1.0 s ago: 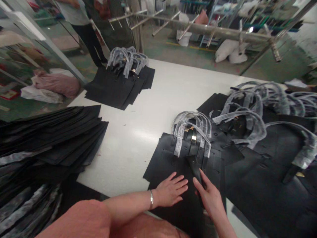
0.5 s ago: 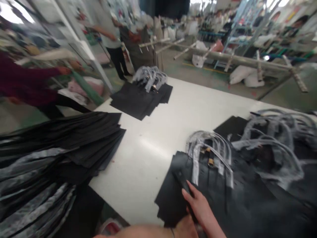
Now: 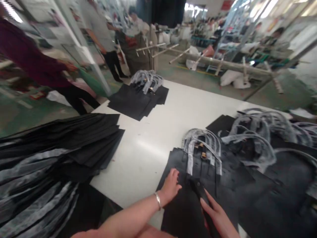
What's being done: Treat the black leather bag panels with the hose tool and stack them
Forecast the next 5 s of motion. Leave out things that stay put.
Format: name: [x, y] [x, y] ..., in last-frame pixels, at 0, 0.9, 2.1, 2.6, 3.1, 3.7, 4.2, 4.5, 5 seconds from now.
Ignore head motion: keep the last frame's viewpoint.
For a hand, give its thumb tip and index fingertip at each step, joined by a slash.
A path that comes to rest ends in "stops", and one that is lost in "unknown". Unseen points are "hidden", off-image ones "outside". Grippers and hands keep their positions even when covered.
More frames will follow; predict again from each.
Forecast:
black hose tool: [202, 194] [202, 196] hidden hidden [224, 215] [219, 219] [218, 228] [215, 226] [218, 216]
black leather bag panel with handle: [197, 202] [202, 214] hidden hidden [200, 213] [201, 215] [201, 215] [201, 216] [203, 213]
right hand: [201, 197]/[199, 190] [198, 190]/[199, 183] unknown

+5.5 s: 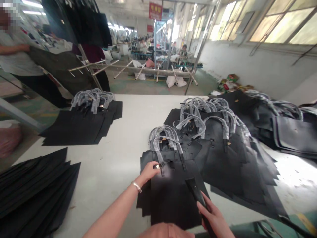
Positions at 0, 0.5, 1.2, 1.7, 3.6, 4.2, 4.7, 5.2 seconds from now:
black hose tool: [197, 196] [212, 202] [188, 194] [176, 174] [181, 176] [186, 190] [182, 185] [184, 179]
black leather bag panel with handle: [176, 190] [166, 192] [166, 178] [161, 179] [157, 177] [156, 179] [158, 182] [144, 185]
left hand: [160, 171]/[161, 167] [175, 162]/[176, 151] [169, 194]/[174, 186] [170, 194]/[172, 186] [170, 192]/[170, 183] [170, 192]/[171, 184] [152, 165]/[144, 156] [123, 168]/[120, 167]
right hand: [197, 200]/[199, 191] [211, 203]/[212, 196] [186, 196]/[186, 189] [172, 173]/[172, 169] [180, 181]/[182, 175] [185, 191]/[188, 184] [182, 195]/[185, 182] unknown

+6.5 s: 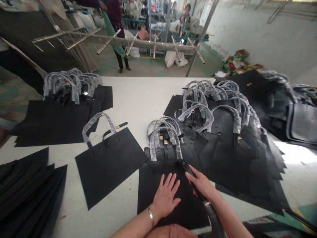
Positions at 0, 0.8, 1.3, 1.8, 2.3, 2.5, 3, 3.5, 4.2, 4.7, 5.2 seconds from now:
black hose tool: [190, 175] [200, 169] [170, 185] [177, 176] [197, 181] [198, 181] [191, 188] [196, 192] [201, 206] [207, 194] [219, 210]
black leather bag panel with handle: [172, 193] [173, 194] [181, 191] [180, 188] [178, 184] [177, 184] [177, 197] [181, 200] [180, 198] [179, 197] [177, 197]
right hand: [187, 173]/[187, 165] [197, 171]/[199, 164] [171, 191]/[171, 179] [176, 183]/[178, 170] [196, 189]/[199, 180] [197, 189]/[199, 179] [194, 197]/[192, 181] [196, 199]/[193, 182] [204, 214]/[201, 195] [205, 200]/[205, 184] [221, 216]/[220, 201]

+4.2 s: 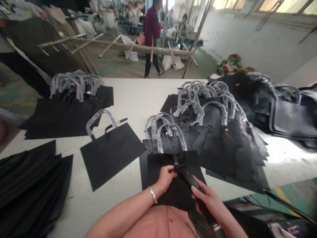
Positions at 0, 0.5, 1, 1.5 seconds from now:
black hose tool: [190, 181] [195, 172] [206, 186] [211, 187]
black leather bag panel with handle: [173, 178] [172, 178] [171, 178] [160, 178]
left hand: [179, 175]/[181, 171] [170, 166]/[172, 165] [161, 158]/[160, 156] [172, 153]/[172, 141]
right hand: [191, 184]/[191, 174] [192, 175]/[194, 166] [205, 188]/[207, 180] [211, 191]/[212, 183]

